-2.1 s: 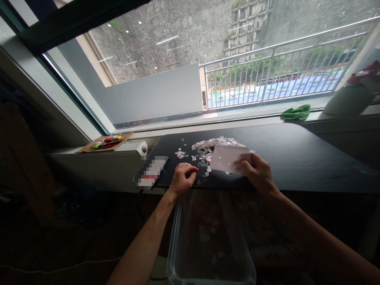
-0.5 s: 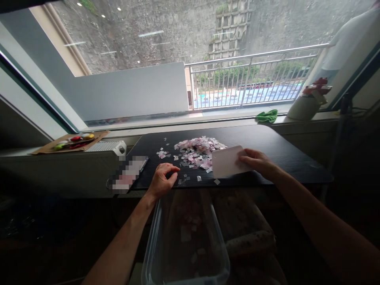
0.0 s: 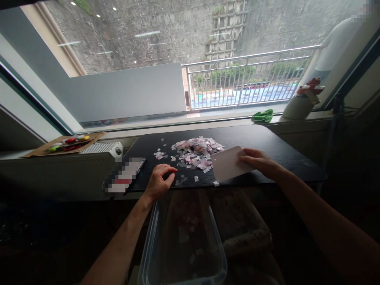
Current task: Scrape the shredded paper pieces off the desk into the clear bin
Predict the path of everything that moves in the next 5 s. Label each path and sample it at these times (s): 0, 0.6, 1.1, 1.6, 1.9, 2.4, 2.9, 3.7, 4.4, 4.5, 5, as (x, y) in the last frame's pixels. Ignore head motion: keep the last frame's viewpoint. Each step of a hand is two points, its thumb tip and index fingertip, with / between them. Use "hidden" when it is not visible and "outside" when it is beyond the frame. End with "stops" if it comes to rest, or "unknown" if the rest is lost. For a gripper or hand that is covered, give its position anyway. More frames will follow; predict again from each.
white plastic scraper: (229, 163) (230, 164) (208, 159) (230, 161) (230, 164) (224, 161) (199, 165) (199, 165) stops
left hand: (173, 174)/(177, 172) (173, 174)/(177, 172) (173, 174)/(177, 173) (173, 174)/(176, 173) (173, 174)/(177, 173) (173, 174)/(177, 173) (175, 185)/(178, 181) (174, 191)/(176, 185) (173, 190)/(176, 188) (174, 191)/(176, 189) (174, 193)/(177, 188)
right hand: (237, 158)/(234, 156) (239, 159)/(237, 156) (219, 156)/(219, 154) (239, 156)/(237, 154) (238, 160)/(237, 157) (234, 157)/(232, 154) (208, 162)/(206, 160) (206, 164)/(205, 163) stops

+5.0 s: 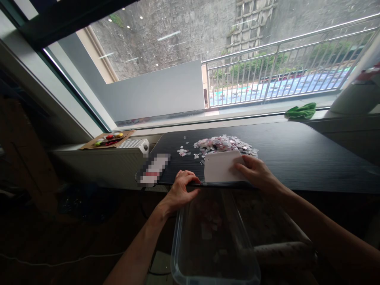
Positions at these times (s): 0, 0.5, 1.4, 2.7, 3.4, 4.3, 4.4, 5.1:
white plastic scraper: (224, 167) (222, 169) (223, 161) (223, 168) (266, 154) (265, 160) (271, 161) (267, 167)
left hand: (198, 190)/(200, 186) (199, 191)/(201, 185) (199, 191)/(200, 187) (199, 189)/(201, 185) (206, 172)/(210, 171) (203, 170)/(205, 168) stops
right hand: (232, 167)/(231, 165) (231, 168)/(231, 167) (233, 161)/(231, 159) (232, 166)/(231, 166) (277, 155)/(279, 153) (283, 160)/(278, 157) (289, 162)/(284, 161) (279, 164)/(276, 161)

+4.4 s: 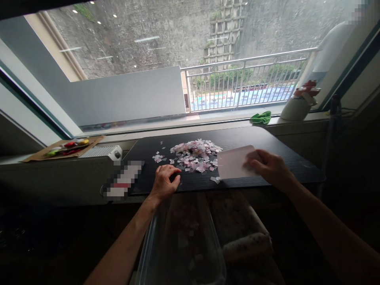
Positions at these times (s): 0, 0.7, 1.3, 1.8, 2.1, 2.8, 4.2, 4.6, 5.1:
white plastic scraper: (236, 162) (234, 167) (241, 169) (237, 171) (237, 169) (216, 167) (204, 159) (205, 165) (207, 165)
pile of shredded paper pieces: (196, 154) (196, 154) (196, 154) (196, 154) (196, 154) (196, 154) (188, 150) stops
left hand: (178, 175)/(181, 173) (178, 176)/(181, 173) (178, 175)/(181, 173) (178, 176)/(181, 173) (178, 176)/(181, 173) (178, 176)/(181, 173) (172, 171)/(177, 170) (176, 184)/(179, 177) (182, 187)/(186, 179)
right hand: (249, 163)/(246, 161) (243, 164)/(241, 162) (251, 167)/(249, 163) (248, 166)/(245, 164) (248, 166)/(245, 163) (225, 166)/(225, 166) (214, 160)/(212, 157) (215, 165)/(214, 163) (216, 166)/(215, 164)

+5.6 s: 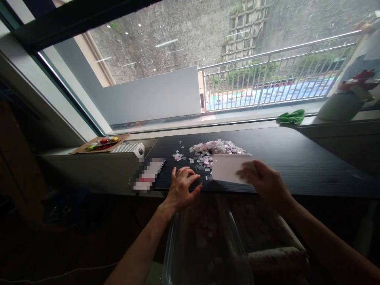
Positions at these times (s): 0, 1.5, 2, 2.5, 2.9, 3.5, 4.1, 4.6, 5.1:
white plastic scraper: (232, 169) (229, 168) (228, 172) (226, 175) (224, 173) (233, 165) (231, 160) (227, 165) (231, 171)
left hand: (199, 186)/(201, 178) (198, 191)/(200, 185) (199, 191)/(202, 187) (200, 192)/(202, 190) (199, 191)/(201, 189) (201, 189)/(203, 186) (198, 188)/(199, 184) (201, 187)/(201, 181) (200, 191)/(200, 186)
right hand: (244, 168)/(243, 167) (240, 167)/(239, 168) (237, 170)/(236, 170) (235, 172)/(235, 172) (233, 172)/(232, 170) (243, 167)/(242, 164) (240, 162)/(239, 160) (236, 166)/(235, 164) (241, 170)/(239, 168)

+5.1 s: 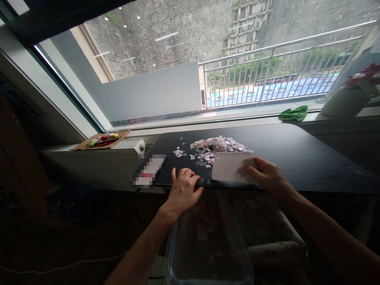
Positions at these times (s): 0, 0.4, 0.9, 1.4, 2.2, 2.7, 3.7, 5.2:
white plastic scraper: (232, 167) (228, 168) (224, 172) (221, 171) (254, 155) (258, 159) (268, 162) (268, 171)
left hand: (200, 187)/(201, 182) (198, 188)/(200, 184) (198, 190)/(200, 187) (195, 189)/(200, 188) (194, 181)/(196, 179) (196, 181)/(197, 178) (197, 181)/(198, 178) (234, 195)/(240, 190)
right hand: (242, 166)/(240, 164) (238, 168)/(237, 168) (234, 172)/(234, 170) (231, 171)/(231, 171) (261, 157)/(262, 155) (272, 159)/(271, 158) (283, 161)/(280, 160) (285, 167)/(281, 165)

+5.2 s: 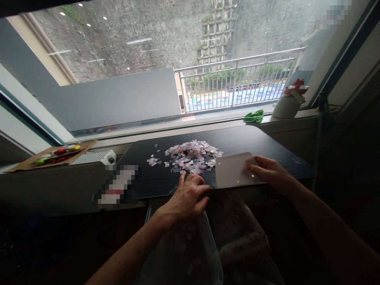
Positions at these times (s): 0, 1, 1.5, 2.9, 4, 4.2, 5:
white plastic scraper: (235, 170) (215, 154) (211, 161) (234, 164) (236, 169) (235, 170) (231, 165)
pile of shredded paper pieces: (194, 156) (187, 155) (185, 156) (193, 154) stops
left hand: (206, 198)/(212, 192) (189, 189)/(193, 184) (189, 189)/(193, 184) (202, 190)/(205, 184) (205, 195)/(210, 187) (206, 197)/(210, 189) (206, 194)/(210, 185)
right hand: (246, 165)/(244, 163) (226, 155)/(224, 153) (225, 158)/(223, 156) (244, 163)/(244, 161) (248, 167)/(245, 166) (246, 166)/(243, 165) (241, 163)/(238, 160)

